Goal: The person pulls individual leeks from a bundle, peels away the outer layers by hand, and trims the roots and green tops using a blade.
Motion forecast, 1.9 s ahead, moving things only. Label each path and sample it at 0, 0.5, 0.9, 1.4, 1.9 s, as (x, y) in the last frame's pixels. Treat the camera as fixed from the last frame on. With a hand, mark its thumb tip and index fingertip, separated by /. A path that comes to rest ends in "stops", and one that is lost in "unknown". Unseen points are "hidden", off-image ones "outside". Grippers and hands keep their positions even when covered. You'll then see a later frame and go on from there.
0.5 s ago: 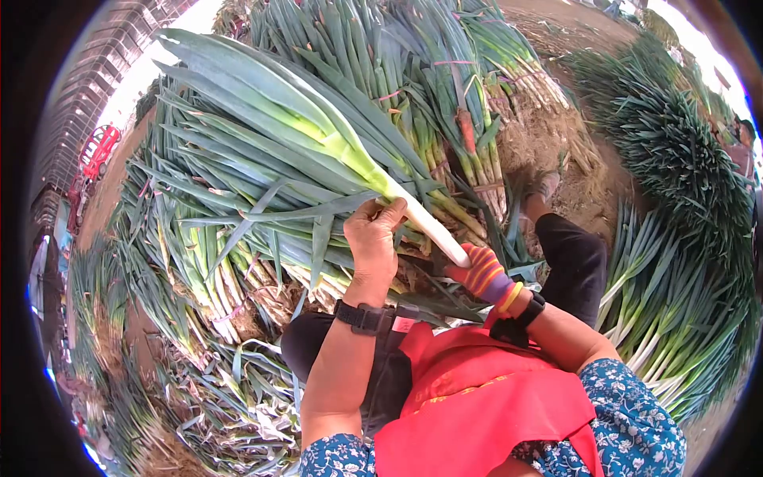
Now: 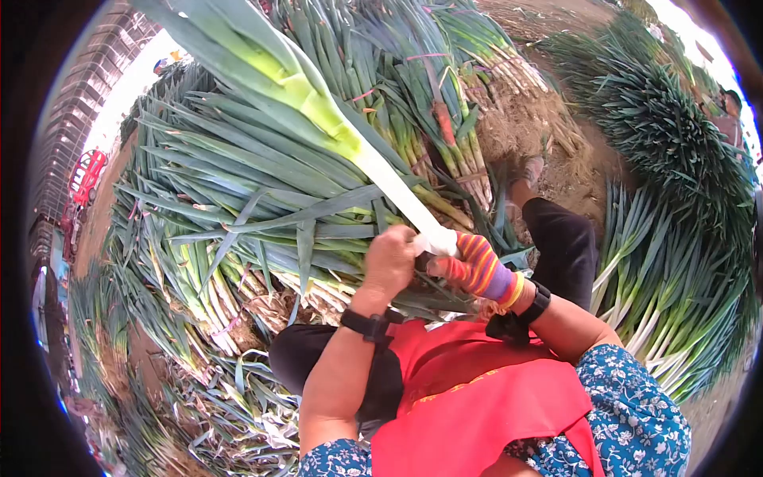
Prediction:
leek with white stalk and green leaves: (340, 134) (304, 194) (226, 248) (272, 227) (315, 213)
pale strip of outer leek skin: (422, 243) (427, 210) (510, 272) hidden hidden
left hand: (416, 248)/(411, 227) (363, 207)/(355, 204) (252, 227)/(251, 229) (314, 215)/(324, 216) (365, 201)/(360, 202)
right hand: (435, 268)/(429, 254) (430, 232)/(430, 231) (500, 244)/(506, 230) (437, 256)/(435, 220) (463, 227)/(469, 220)

